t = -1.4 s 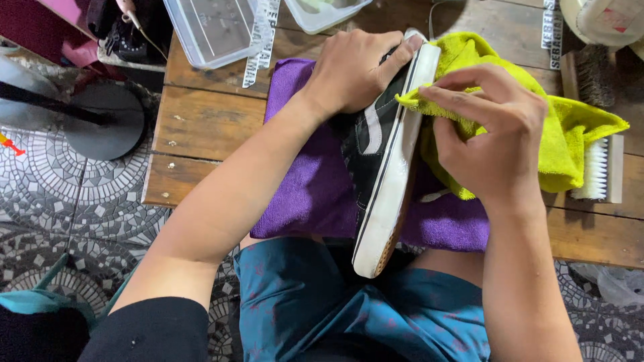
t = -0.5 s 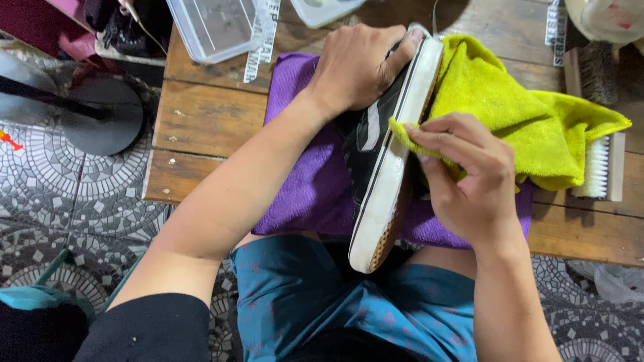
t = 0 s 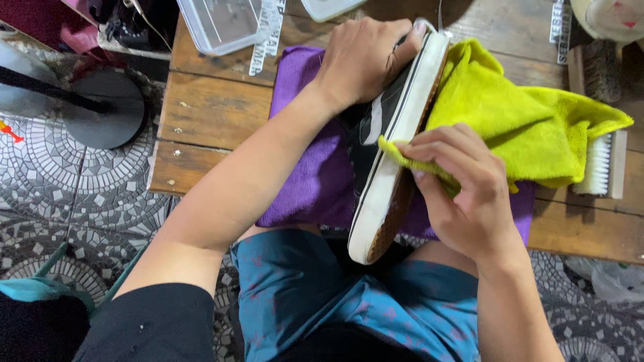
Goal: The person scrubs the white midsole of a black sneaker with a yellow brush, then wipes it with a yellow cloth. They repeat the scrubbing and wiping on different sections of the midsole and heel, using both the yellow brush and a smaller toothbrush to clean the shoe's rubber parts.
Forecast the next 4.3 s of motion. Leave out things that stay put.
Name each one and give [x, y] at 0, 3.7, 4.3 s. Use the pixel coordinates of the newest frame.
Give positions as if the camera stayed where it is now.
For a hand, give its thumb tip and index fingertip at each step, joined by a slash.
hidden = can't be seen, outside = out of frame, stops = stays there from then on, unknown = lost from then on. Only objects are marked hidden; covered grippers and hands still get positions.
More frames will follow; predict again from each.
yellow cloth: [513, 116] [500, 122] [499, 135]
right hand: [415, 159]/[400, 158] [418, 148]/[408, 162] [377, 182]/[360, 179]

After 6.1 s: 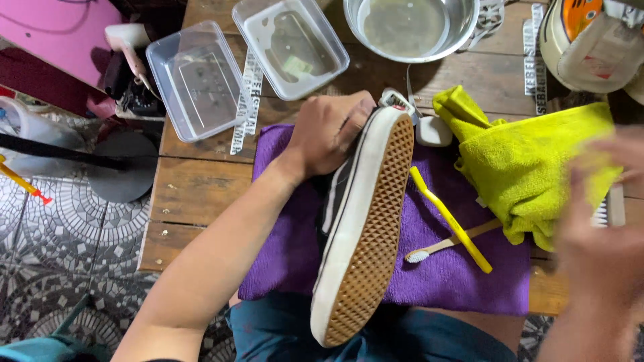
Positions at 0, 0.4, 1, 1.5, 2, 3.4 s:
black sneaker with white midsole: [362, 221] [357, 231] [360, 311] [360, 346] [364, 327] outside
yellow brush: [450, 219] [447, 198] [451, 188] [451, 195] [455, 195] [453, 202]
left hand: [368, 105]/[361, 124] [339, 130]/[379, 130] [311, 264]/[352, 218] [312, 310]/[352, 252] [315, 256]/[351, 231] outside/[394, 317]
right hand: [581, 157]/[592, 148] [443, 212]/[451, 196] [452, 197]/[456, 192] [450, 205]/[452, 196] [454, 206]/[457, 199] [448, 205]/[450, 195]

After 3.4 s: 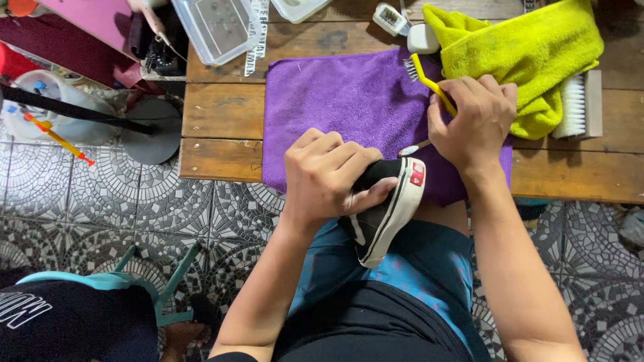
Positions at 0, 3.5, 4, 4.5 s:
black sneaker with white midsole: [386, 209] [355, 190] [357, 195] [354, 202]
left hand: [399, 179]/[377, 158] [346, 191]/[353, 141] [350, 190]/[347, 125] [351, 185]/[352, 151]

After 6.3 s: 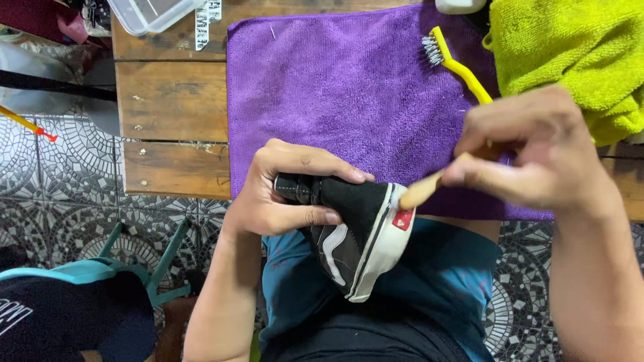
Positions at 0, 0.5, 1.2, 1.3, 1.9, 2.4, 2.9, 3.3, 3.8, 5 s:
wooden toothbrush: [437, 181] [439, 203] [437, 206] [441, 181] [442, 186] [449, 192] [446, 206] [451, 197] [445, 197] [446, 208]
right hand: [431, 174]/[464, 177] [435, 190]/[460, 195] [429, 193]/[462, 196] [433, 187]/[460, 189] [433, 188]/[466, 189] [439, 189]/[471, 187] [436, 192]/[476, 197] [443, 193]/[485, 197] [436, 194]/[469, 197] [436, 208]/[466, 212]

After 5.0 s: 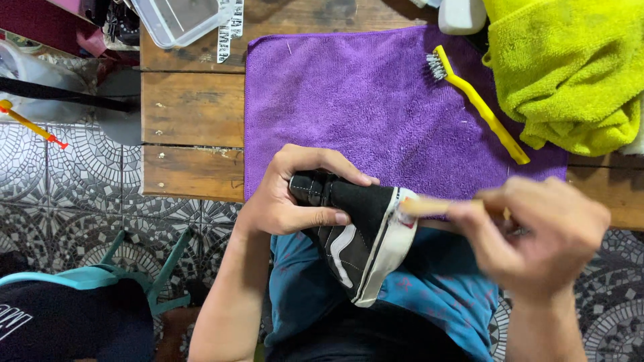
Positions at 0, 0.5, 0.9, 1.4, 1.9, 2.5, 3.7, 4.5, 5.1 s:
black sneaker with white midsole: [362, 235] [362, 235] [362, 231] [363, 234] [361, 231] [364, 237] [357, 254] [353, 258] [358, 248]
yellow brush: [480, 106] [480, 106] [480, 106] [480, 106] [480, 106] [480, 106] [471, 145] [420, 199] [421, 180]
wooden toothbrush: [453, 207] [446, 207] [442, 227] [443, 209] [453, 183] [448, 210] [413, 116] stops
left hand: [351, 220]/[362, 184] [351, 221]/[362, 186] [350, 218]/[363, 183] [349, 220]/[363, 185] [349, 219]/[362, 184] [349, 222]/[363, 187] [345, 226]/[362, 188] [355, 232]/[371, 185] [357, 231]/[354, 191]
right hand: [443, 207]/[471, 213] [433, 205]/[466, 219] [440, 213]/[475, 212] [437, 206]/[478, 206] [449, 189]/[476, 211] [438, 191]/[474, 204] [472, 142]/[453, 147] [411, 146]/[459, 182] [413, 134]/[463, 180]

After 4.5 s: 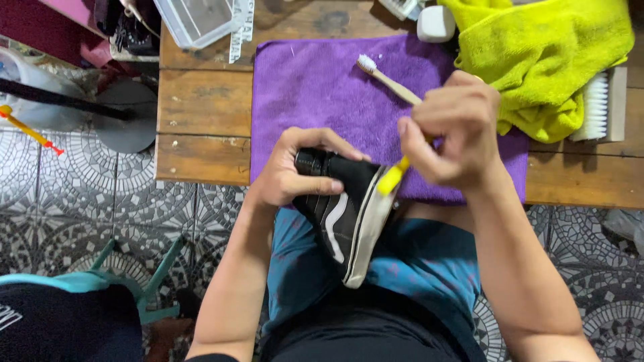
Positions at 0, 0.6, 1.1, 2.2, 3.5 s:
yellow brush: [408, 161] [408, 143] [409, 141] [411, 159] [409, 170]
left hand: [354, 191]/[367, 151] [355, 193]/[352, 160] [354, 196]/[351, 162] [355, 198]/[356, 161] [350, 184]/[332, 161]
right hand: [399, 117]/[439, 149] [401, 107]/[441, 144] [399, 103]/[447, 131] [411, 124]/[436, 165] [416, 137]/[451, 173]

